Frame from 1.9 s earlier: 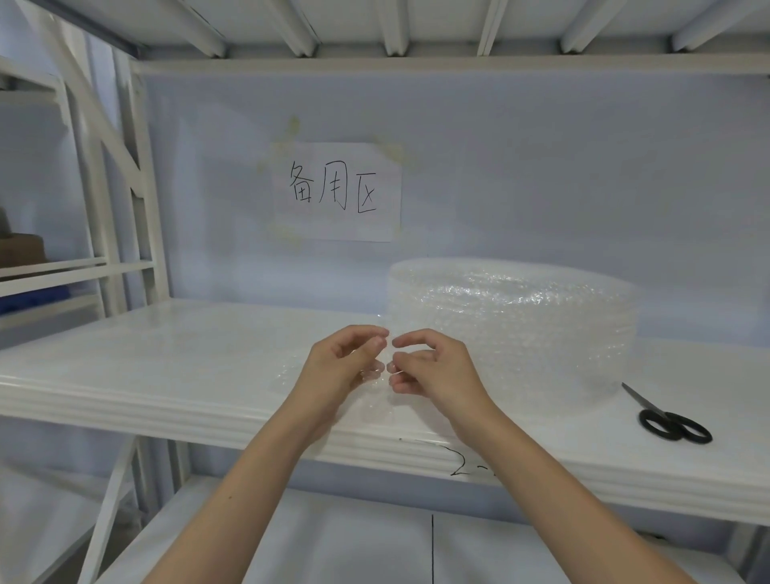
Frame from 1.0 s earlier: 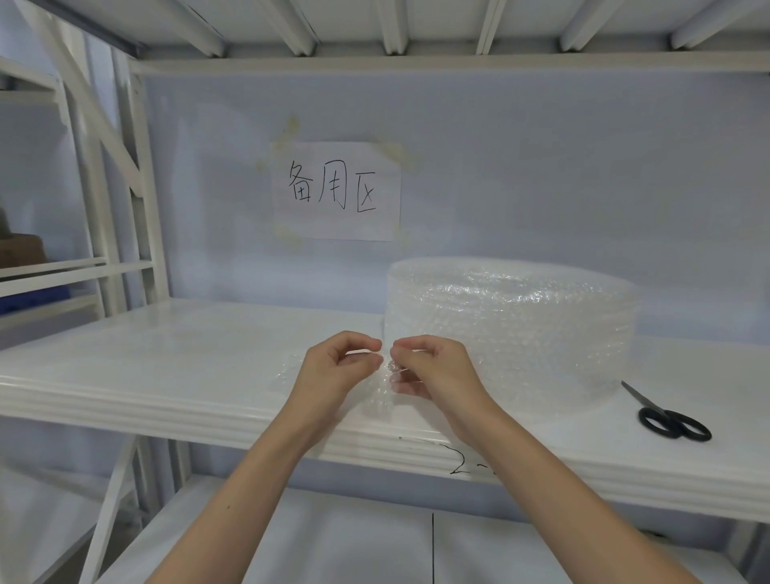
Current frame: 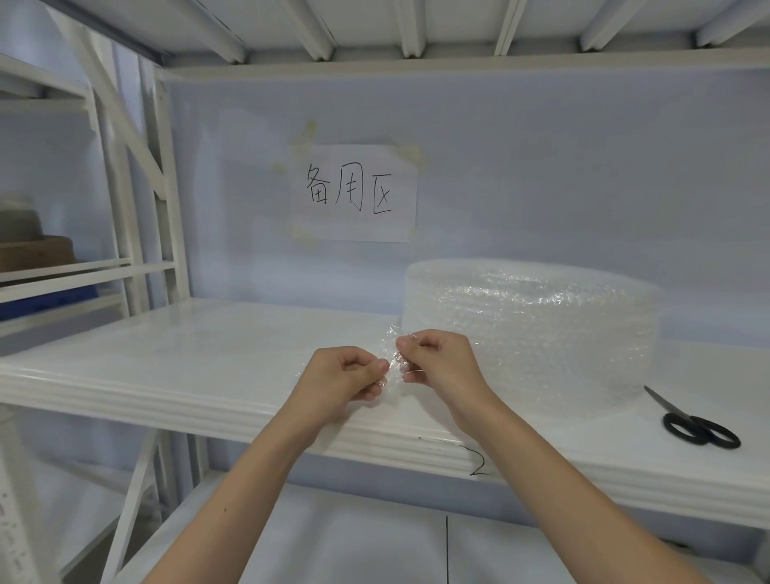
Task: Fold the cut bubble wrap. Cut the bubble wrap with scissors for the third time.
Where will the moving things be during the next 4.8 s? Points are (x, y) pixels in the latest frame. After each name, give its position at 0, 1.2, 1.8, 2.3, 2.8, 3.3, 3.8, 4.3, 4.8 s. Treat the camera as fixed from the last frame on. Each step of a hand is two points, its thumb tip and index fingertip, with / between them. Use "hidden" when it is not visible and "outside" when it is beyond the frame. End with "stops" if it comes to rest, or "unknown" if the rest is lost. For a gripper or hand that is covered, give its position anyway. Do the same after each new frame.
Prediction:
small bubble wrap piece: (392, 364) (379, 359) (377, 355) (375, 356) (368, 356) (360, 357) (330, 382) stops
left hand: (384, 362)/(385, 373) (368, 358)/(369, 369) (361, 364)/(370, 367) (357, 368)/(366, 375) (352, 368)/(358, 376) (342, 358)/(350, 365) (291, 361)/(312, 357) (394, 361)/(412, 357) (527, 378)/(520, 379)
right hand: (397, 340)/(396, 350) (385, 340)/(384, 349) (386, 337)/(384, 345) (385, 341)/(383, 348) (378, 340)/(375, 347) (369, 342)/(366, 354) (356, 359)/(368, 354) (469, 363)/(483, 401) (704, 419)/(723, 439)

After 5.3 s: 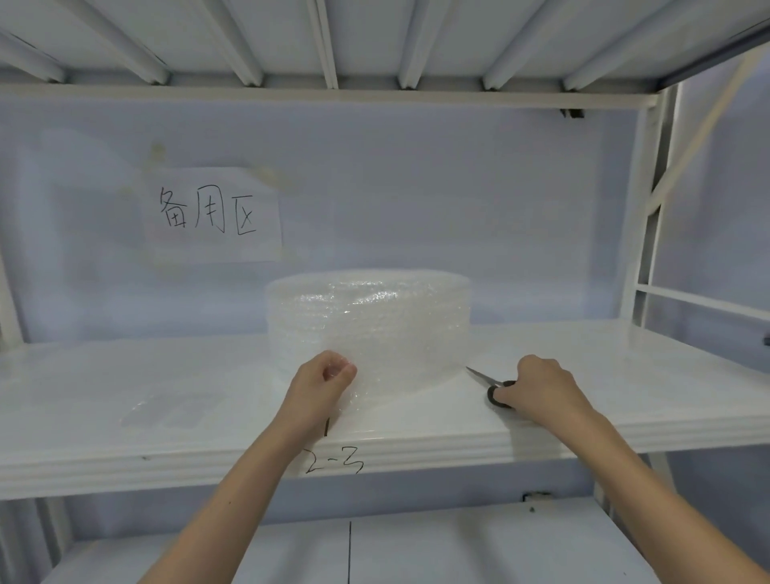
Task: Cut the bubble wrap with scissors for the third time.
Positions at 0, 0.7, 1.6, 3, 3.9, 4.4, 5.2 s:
black-handled scissors: (499, 387) (444, 403) (388, 441) (362, 425) (360, 416) (359, 420) (357, 392)
left hand: (350, 365)/(351, 374) (368, 378)/(373, 389) (350, 368)/(355, 376) (325, 380)/(331, 388) (332, 396)/(336, 406) (332, 355)/(333, 383) (338, 362)/(342, 379)
right hand: (500, 391)/(525, 390) (433, 422)/(429, 440) (393, 434)/(388, 496) (356, 426)/(363, 461) (348, 407)/(359, 455) (342, 423)/(360, 457) (347, 392)/(364, 435)

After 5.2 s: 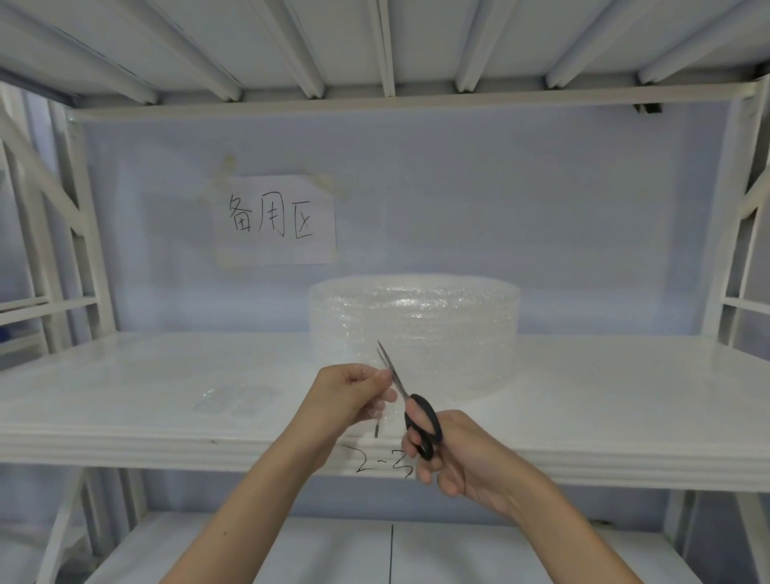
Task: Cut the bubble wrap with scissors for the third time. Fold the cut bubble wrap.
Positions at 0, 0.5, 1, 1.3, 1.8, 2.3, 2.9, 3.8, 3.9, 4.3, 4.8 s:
black-handled scissors: (409, 403) (402, 397) (400, 384) (401, 384) (406, 384) (397, 374) (390, 366) (552, 375) (552, 387) (536, 391) (538, 379)
small bubble wrap piece: hidden hidden (369, 383) (368, 382) (367, 375) (369, 385) (368, 390) (391, 381) (397, 382) (392, 383) (369, 381)
left hand: (390, 372)/(393, 389) (387, 375)/(392, 390) (389, 383)/(392, 401) (373, 354)/(385, 380) (378, 351)/(383, 357) (379, 363)/(383, 373) (378, 373)/(384, 384) (397, 356)/(399, 369) (403, 357)/(403, 371) (397, 360)/(397, 374) (371, 358)/(375, 368)
right hand: (400, 403)/(416, 447) (394, 400)/(406, 439) (389, 389)/(391, 421) (391, 391)/(400, 426) (402, 385)/(410, 423) (390, 377)/(399, 413) (379, 367)/(391, 404) (538, 377)/(567, 418) (541, 391)/(566, 420) (534, 394)/(551, 407) (544, 391)/(541, 389)

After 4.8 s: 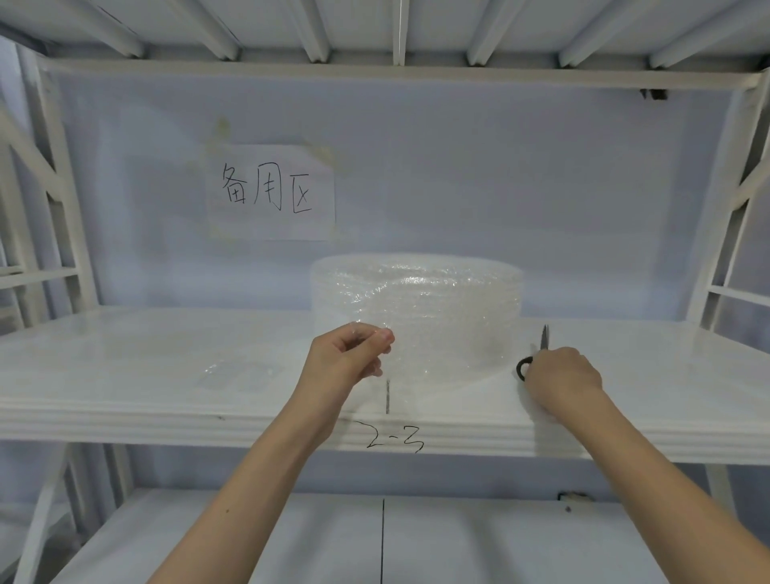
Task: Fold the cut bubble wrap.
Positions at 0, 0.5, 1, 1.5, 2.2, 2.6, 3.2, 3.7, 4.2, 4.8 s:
small bubble wrap piece: (385, 358) (380, 361) (378, 368) (376, 367) (333, 364) (280, 360) (205, 353) (196, 364) (202, 376) (217, 374)
left hand: (387, 334)/(391, 345) (384, 335)/(392, 342) (374, 361)/(379, 351) (369, 364)/(379, 354) (321, 357)/(327, 364) (267, 361)/(270, 371) (183, 348)/(187, 354) (163, 350)/(168, 361) (163, 359)/(166, 372) (170, 360)/(166, 381)
right hand: (549, 371)/(544, 369) (393, 354)/(391, 359) (382, 346)/(378, 348) (383, 346)/(378, 343) (343, 335)/(338, 337) (288, 337)/(283, 341) (214, 329)/(222, 328) (200, 338)/(210, 339) (207, 351)/(219, 352) (262, 355)/(265, 346)

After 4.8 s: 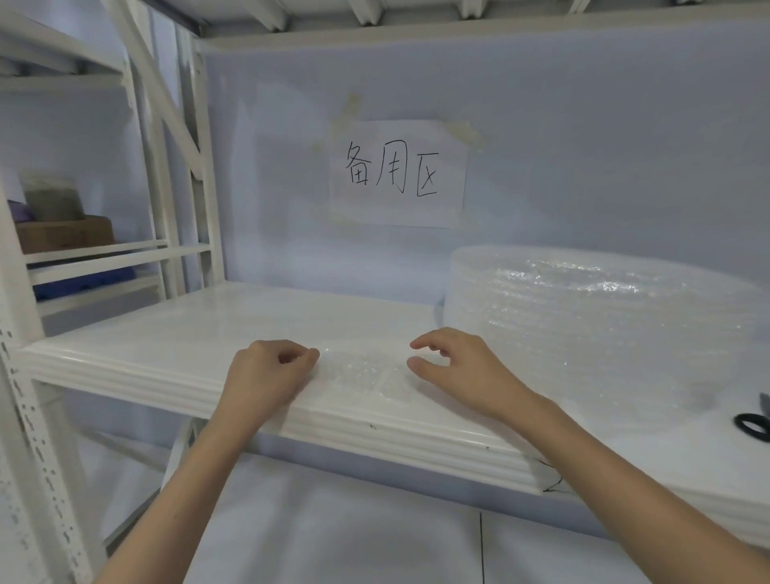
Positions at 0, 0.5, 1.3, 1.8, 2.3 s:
small bubble wrap piece: (356, 371) (365, 376) (386, 376) stops
left hand: (312, 351)/(307, 373) (325, 371)/(321, 355) (360, 359)/(367, 338) (371, 376)/(378, 363) (361, 381)/(371, 373)
right hand: (410, 358)/(408, 346) (408, 397)/(415, 358) (420, 387)/(407, 383) stops

